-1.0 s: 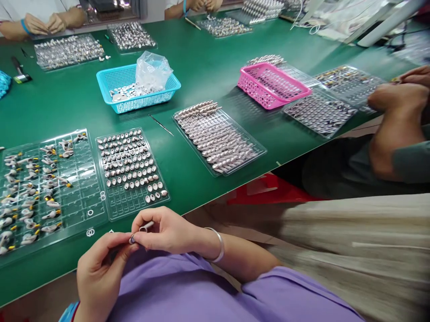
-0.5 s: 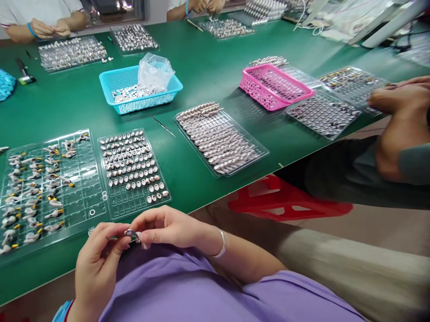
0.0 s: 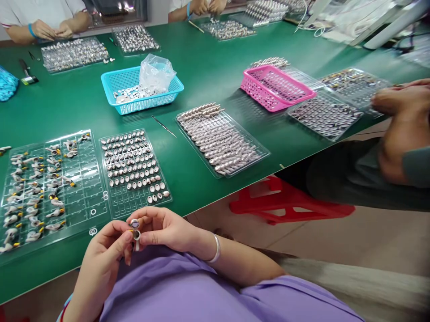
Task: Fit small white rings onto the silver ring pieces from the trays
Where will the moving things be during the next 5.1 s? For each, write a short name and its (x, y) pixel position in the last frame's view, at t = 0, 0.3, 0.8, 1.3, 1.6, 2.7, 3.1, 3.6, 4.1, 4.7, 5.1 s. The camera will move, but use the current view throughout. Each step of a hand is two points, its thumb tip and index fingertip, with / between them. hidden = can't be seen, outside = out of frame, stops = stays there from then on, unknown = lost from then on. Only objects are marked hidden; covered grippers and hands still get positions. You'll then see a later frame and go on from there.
white earbud body: (136, 238) (139, 240) (138, 247) (139, 245) (139, 242) (139, 241) (140, 241) (137, 243) (135, 239) (137, 244) (137, 246)
silver oval earbud cap: (134, 224) (147, 231) (148, 243) (146, 250) (145, 245) (140, 242) (140, 242) (138, 241) (137, 239) (137, 244) (137, 246)
left hand: (135, 232)/(132, 234) (139, 237)/(130, 243) (141, 240)/(131, 245) (143, 240)/(136, 235) (140, 249)/(138, 237) (136, 246)/(136, 238) (137, 249)/(138, 239) (137, 250)/(139, 241) (134, 246)/(134, 239) (136, 246)/(131, 245) (138, 249)/(142, 269)
right hand: (143, 244)/(130, 224) (148, 247)/(139, 233) (141, 255)/(141, 241) (142, 244)/(138, 249) (146, 239)/(141, 241) (142, 244)/(142, 242) (145, 246)/(142, 239) (144, 242)/(137, 243) (144, 246)/(138, 244) (146, 249)/(138, 249) (144, 249)/(138, 250)

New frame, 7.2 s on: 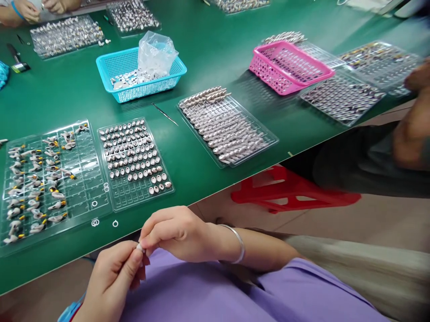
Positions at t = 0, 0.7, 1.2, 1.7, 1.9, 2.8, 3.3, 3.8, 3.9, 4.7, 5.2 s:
white earbud body: (140, 248) (135, 236) (212, 81) (201, 92) (206, 93) hidden hidden hidden hidden hidden hidden
silver oval earbud cap: (140, 248) (135, 236) hidden hidden hidden hidden hidden hidden hidden hidden hidden
white earbud body: hidden hidden hidden hidden hidden (120, 210) (137, 222) (139, 228) (139, 228) (140, 228) (144, 230)
left hand: (143, 250)/(145, 276) (139, 239)/(144, 256) unknown
right hand: (148, 237)/(146, 255) (142, 240)/(139, 243) (212, 88)/(203, 91) (201, 92)/(198, 99) (201, 91)/(197, 99) (133, 212)/(124, 199) (136, 231)/(131, 216) (141, 231)/(140, 234) (142, 229)/(141, 235) (142, 229)/(143, 236) (141, 235)/(144, 235)

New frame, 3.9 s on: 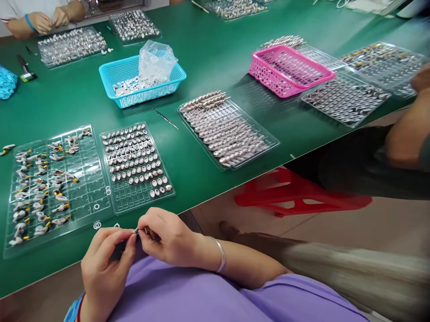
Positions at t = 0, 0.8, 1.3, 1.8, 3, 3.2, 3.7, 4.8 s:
white earbud body: (140, 231) (140, 232) (145, 233) (145, 234) (147, 241) (158, 229) (179, 204) (154, 223)
silver oval earbud cap: hidden hidden hidden hidden (153, 193) (153, 193) (161, 188) (148, 223)
left hand: (129, 238)/(132, 236) (131, 234)/(133, 236) (134, 238)/(134, 248) (134, 239)/(134, 248) (133, 243)/(130, 255) (138, 238)/(131, 255) (151, 187)/(154, 188) (145, 230)/(145, 221)
right hand: (143, 232)/(142, 238) (142, 232)/(144, 239) (141, 239)/(145, 238) (144, 238)/(146, 240) (150, 243)/(149, 239) (163, 227)/(161, 226) (177, 203)/(181, 204) (149, 226)/(153, 227)

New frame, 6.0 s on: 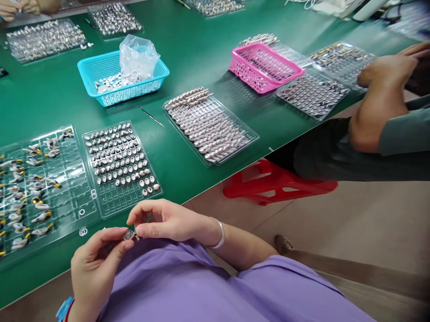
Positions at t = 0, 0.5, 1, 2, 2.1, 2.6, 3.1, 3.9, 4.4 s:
silver oval earbud cap: (128, 235) (125, 231) (123, 231) (130, 235) (130, 238) (132, 237) (142, 242) (135, 233) (130, 237)
left hand: (132, 239)/(124, 232) (127, 236)/(121, 226) (127, 236)/(126, 233) (135, 236)/(131, 237) (135, 236)/(132, 232) (134, 243)/(137, 235) (136, 245)/(141, 240) (128, 240)/(131, 233) (129, 241)/(133, 235)
right hand: (134, 238)/(131, 229) (139, 249)/(134, 230) (135, 252)/(132, 230) (130, 253)/(136, 238) (130, 248)/(135, 239) (135, 248)/(128, 237) (138, 250)/(137, 233) (138, 240)/(137, 236) (138, 238)/(129, 239)

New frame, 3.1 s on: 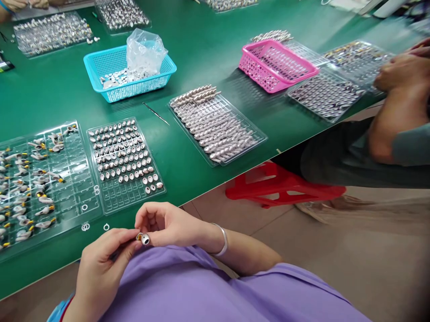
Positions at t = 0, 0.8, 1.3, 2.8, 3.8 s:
white earbud body: (140, 237) (137, 229) (133, 233) (132, 236) (131, 239)
silver oval earbud cap: (145, 239) (139, 229) (134, 233) (132, 236) (131, 239)
left hand: (138, 242)/(143, 237) (130, 236)/(133, 230) (131, 237)/(135, 232) (131, 237)/(135, 262) (132, 243)/(133, 267)
right hand: (140, 246)/(139, 230) (141, 236)/(139, 233) (140, 234)/(132, 236) (141, 240)/(134, 239) (140, 243)/(132, 243)

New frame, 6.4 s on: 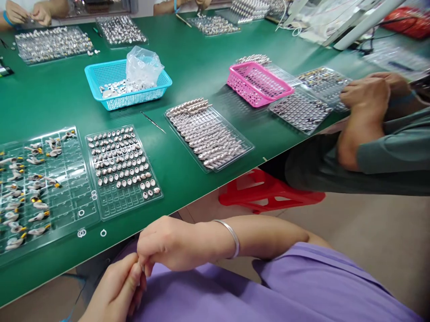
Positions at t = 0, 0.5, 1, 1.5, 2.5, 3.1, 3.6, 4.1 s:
white earbud body: hidden (132, 225) (185, 97) (182, 102) hidden hidden hidden hidden
white earbud body: hidden hidden hidden hidden (57, 166) (126, 218) (121, 223) (126, 223)
left hand: (147, 261)/(146, 287) (128, 229)/(134, 243) unknown
right hand: (145, 251)/(149, 271) (136, 232)/(129, 220) (189, 99)/(185, 101) (183, 104)/(178, 107) (138, 187)/(131, 186) (129, 230)/(128, 219) (130, 225)/(120, 223) (125, 230)/(128, 228)

